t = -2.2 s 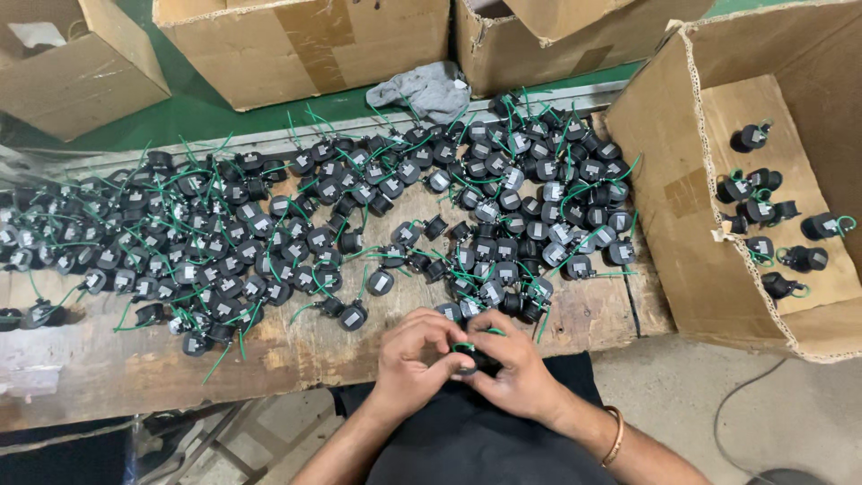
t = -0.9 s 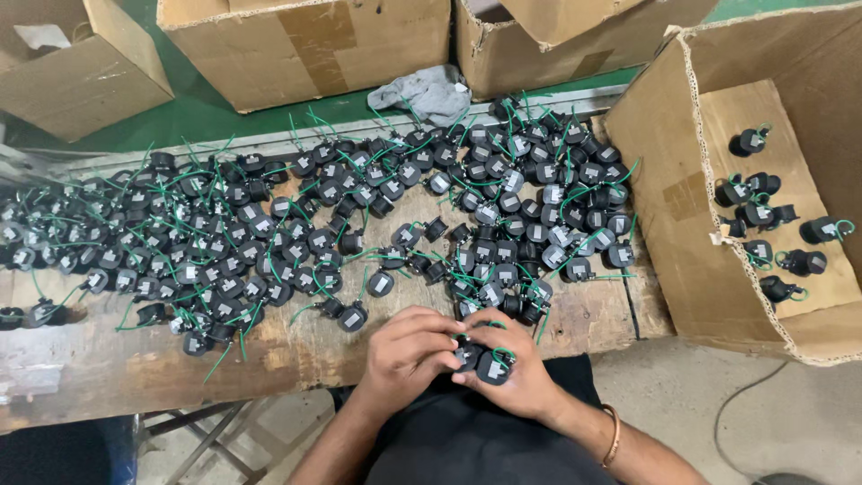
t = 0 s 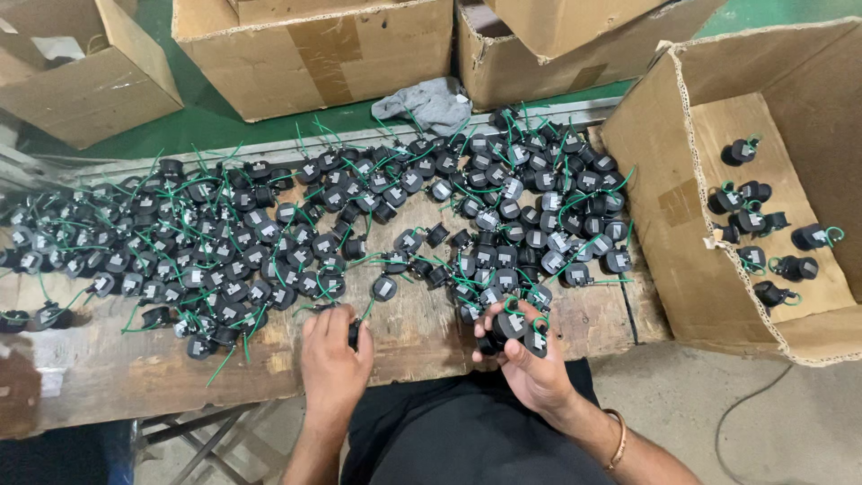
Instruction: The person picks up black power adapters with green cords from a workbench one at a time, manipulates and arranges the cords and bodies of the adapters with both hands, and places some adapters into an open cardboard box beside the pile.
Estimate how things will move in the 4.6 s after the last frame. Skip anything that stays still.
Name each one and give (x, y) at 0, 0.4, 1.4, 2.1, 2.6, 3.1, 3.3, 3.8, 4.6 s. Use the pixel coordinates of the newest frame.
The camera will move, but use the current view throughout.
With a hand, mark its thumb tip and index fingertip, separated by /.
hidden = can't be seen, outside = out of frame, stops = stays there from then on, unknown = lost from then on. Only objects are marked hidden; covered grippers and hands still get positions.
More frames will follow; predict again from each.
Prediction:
black adapter with green cord: (536, 342) (532, 340) (510, 362) (840, 270) (750, 250) stops
black adapter with green cord: (509, 325) (507, 323) (489, 346) (840, 237) hidden hidden hidden hidden hidden
black adapter with green cord: (354, 333) (358, 333) (460, 367) hidden hidden hidden hidden hidden hidden
black adapter with green cord: (384, 288) (384, 288) (384, 288) (388, 282) (378, 313) (460, 360) (465, 362) (470, 354) (464, 377)
left hand: (364, 328)/(353, 315) (356, 321)/(360, 309) (464, 358)/(445, 345) (421, 313)/(397, 275) (394, 313)/(375, 308) (459, 351)/(454, 331) (448, 360)/(448, 341) (453, 357)/(449, 347) (416, 292)/(394, 262)
right hand: (513, 344)/(498, 312) (510, 343)/(498, 308) (472, 372)/(472, 338) (776, 249)/(814, 242) (601, 296)/(635, 269) (460, 380)/(445, 332) (459, 387)/(450, 347) (460, 375)/(459, 341) (451, 389)/(450, 368)

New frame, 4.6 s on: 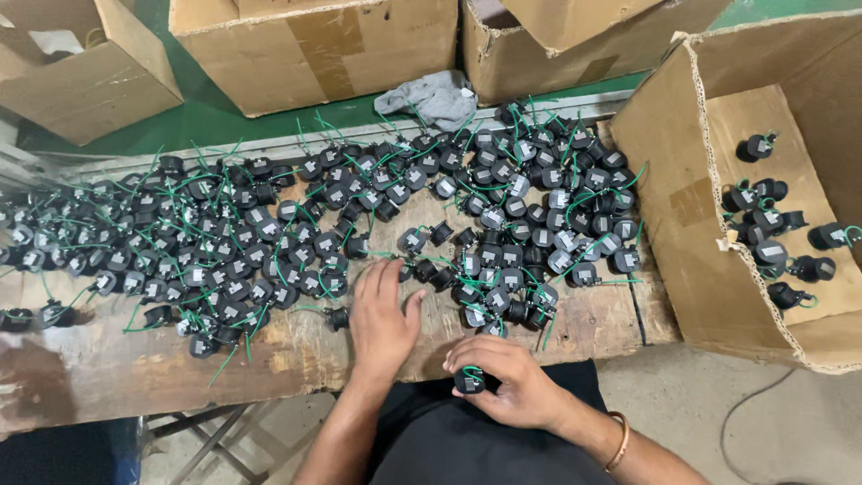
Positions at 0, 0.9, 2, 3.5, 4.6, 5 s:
black adapter with green cord: (469, 380) (478, 360) hidden hidden hidden hidden
black adapter with green cord: (401, 271) (395, 303) (474, 361) hidden hidden hidden
black adapter with green cord: (424, 271) (424, 271) (424, 271) (458, 370) (508, 371) (514, 375)
left hand: (419, 291)/(397, 260) (397, 306)/(392, 291) (458, 354)/(466, 347) (462, 346)/(449, 332) (397, 276)/(409, 256) (404, 272)/(408, 261)
right hand: (455, 391)/(454, 370) (473, 368)/(456, 345) (458, 382)/(458, 330) (446, 396)/(446, 341) (468, 385)/(491, 365) (473, 386)/(498, 369)

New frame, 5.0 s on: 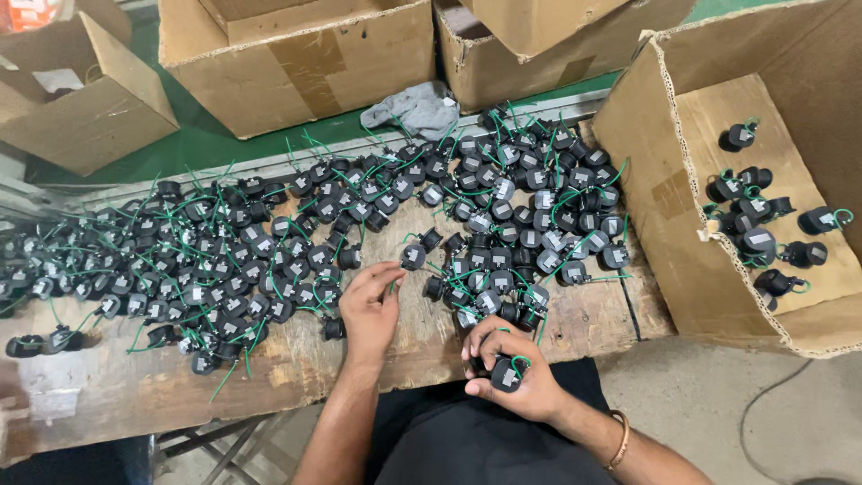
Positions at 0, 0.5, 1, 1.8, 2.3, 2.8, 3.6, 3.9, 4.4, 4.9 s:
black adapter with green cord: (506, 376) (502, 364) (502, 360) (494, 381) (503, 373) (513, 351) (518, 359) (523, 366) (833, 251) hidden
black adapter with green cord: (414, 255) (444, 339) (474, 346) (461, 373) (473, 364) (490, 340) (497, 343) (501, 349) (845, 216) hidden
black adapter with green cord: (435, 287) (435, 287) (435, 287) (441, 296) (408, 309) (431, 332) (474, 378) (475, 373) hidden hidden
left hand: (398, 280)/(400, 269) (428, 330)/(417, 324) (469, 361)/(458, 342) (452, 311)/(441, 285) (407, 297)/(412, 290) (483, 363)/(488, 357) (471, 364)/(438, 349) (470, 378)/(438, 346) (435, 314)/(437, 274) (437, 302)/(431, 280)
right hand: (467, 389)/(492, 371) (466, 383)/(456, 329) (464, 368)/(470, 331) (459, 388)/(455, 358) (465, 384)/(465, 352) (495, 364)/(479, 322) (488, 364)/(479, 336) (484, 368)/(482, 335) (780, 227)/(812, 221) (749, 236)/(788, 209)

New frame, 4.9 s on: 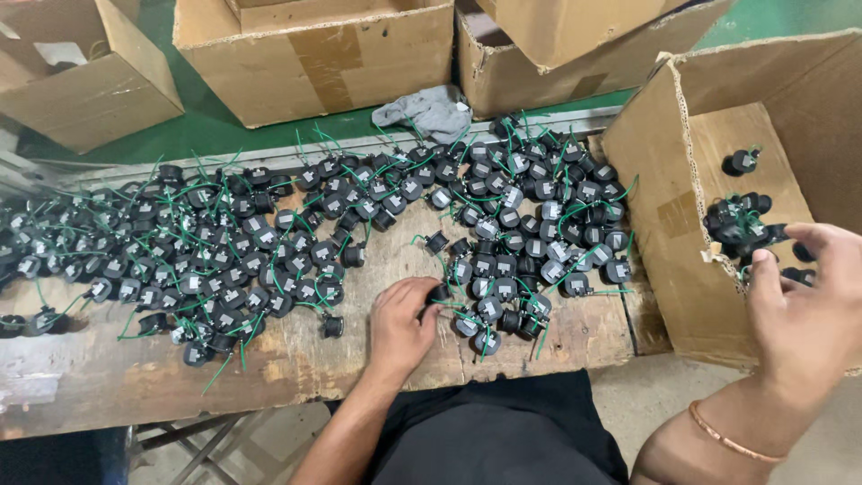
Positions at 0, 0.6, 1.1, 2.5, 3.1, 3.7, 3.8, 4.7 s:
black adapter with green cord: (439, 292) (485, 339) (474, 353) (498, 350) (490, 361) hidden hidden hidden
black adapter with green cord: (489, 309) (489, 309) (489, 309) (406, 309) (465, 361) (476, 362) (479, 361) hidden
black adapter with green cord: (459, 248) (459, 248) (459, 248) (459, 248) (459, 248) (453, 252) (442, 265) (465, 361)
left hand: (438, 305)/(433, 283) (443, 337)/(455, 334) (458, 354)/(455, 339) (403, 301)/(404, 293) (473, 348)/(449, 337) (430, 287)/(440, 281) (419, 278)/(426, 270) (447, 361)/(449, 344)
right hand: (753, 259)/(792, 236) (474, 361)/(470, 313) (468, 367)/(470, 334) (474, 366)/(476, 320) (467, 370)/(466, 337) (465, 377)/(458, 343) stops

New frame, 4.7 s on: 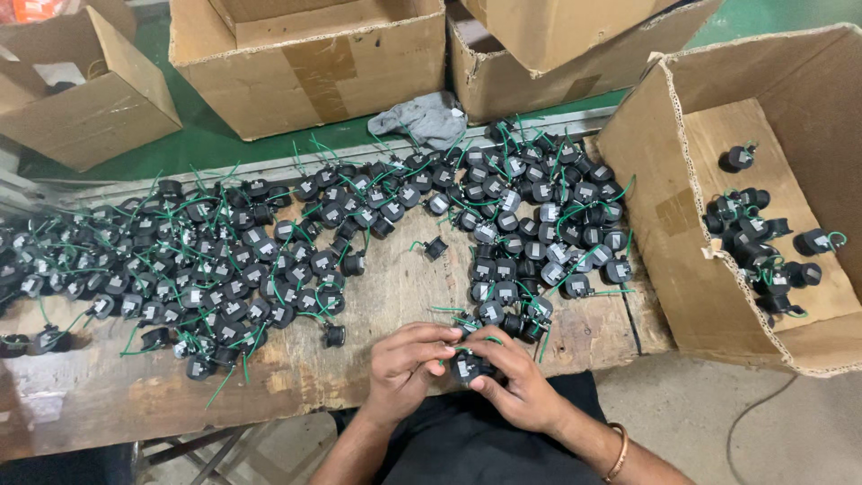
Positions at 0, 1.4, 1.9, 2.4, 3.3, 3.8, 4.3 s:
black adapter with green cord: (467, 366) (526, 395) (503, 388) (513, 386) (826, 363) hidden hidden
black adapter with green cord: (435, 248) (429, 262) (478, 377) (484, 374) (828, 321) hidden hidden
left hand: (450, 367)/(451, 349) (414, 275)/(431, 260) (489, 354)/(484, 343) (478, 398)/(472, 365) (450, 341)/(442, 338) (417, 331)/(403, 304) (236, 327)/(183, 313)
right hand: (469, 382)/(462, 350) (487, 412)/(511, 389) (467, 397)/(478, 348) (470, 396)/(474, 358) (776, 293)/(826, 284) (717, 282)/(739, 265) (512, 390)/(502, 372)

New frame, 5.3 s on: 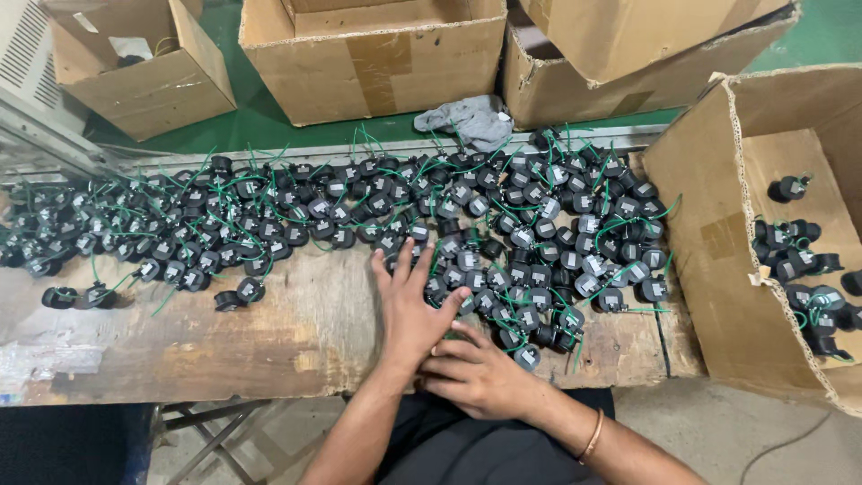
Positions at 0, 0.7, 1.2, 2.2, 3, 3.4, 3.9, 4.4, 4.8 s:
heap of black adapters with green cords: (296, 222) (256, 223) (263, 230) (234, 212) (249, 222) (305, 242) (300, 243) (299, 248) (273, 252)
left hand: (462, 294)/(425, 250) (224, 225)/(182, 202) (291, 245)/(257, 222) (125, 172)/(91, 166) (219, 200)/(187, 168) (293, 226)/(232, 192) (212, 274)/(178, 265) (284, 303)/(249, 286) (311, 307)/(261, 293)
right hand: (447, 391)/(422, 381) (444, 379)/(429, 367) (439, 399)/(425, 395) (405, 398)/(378, 388) stops

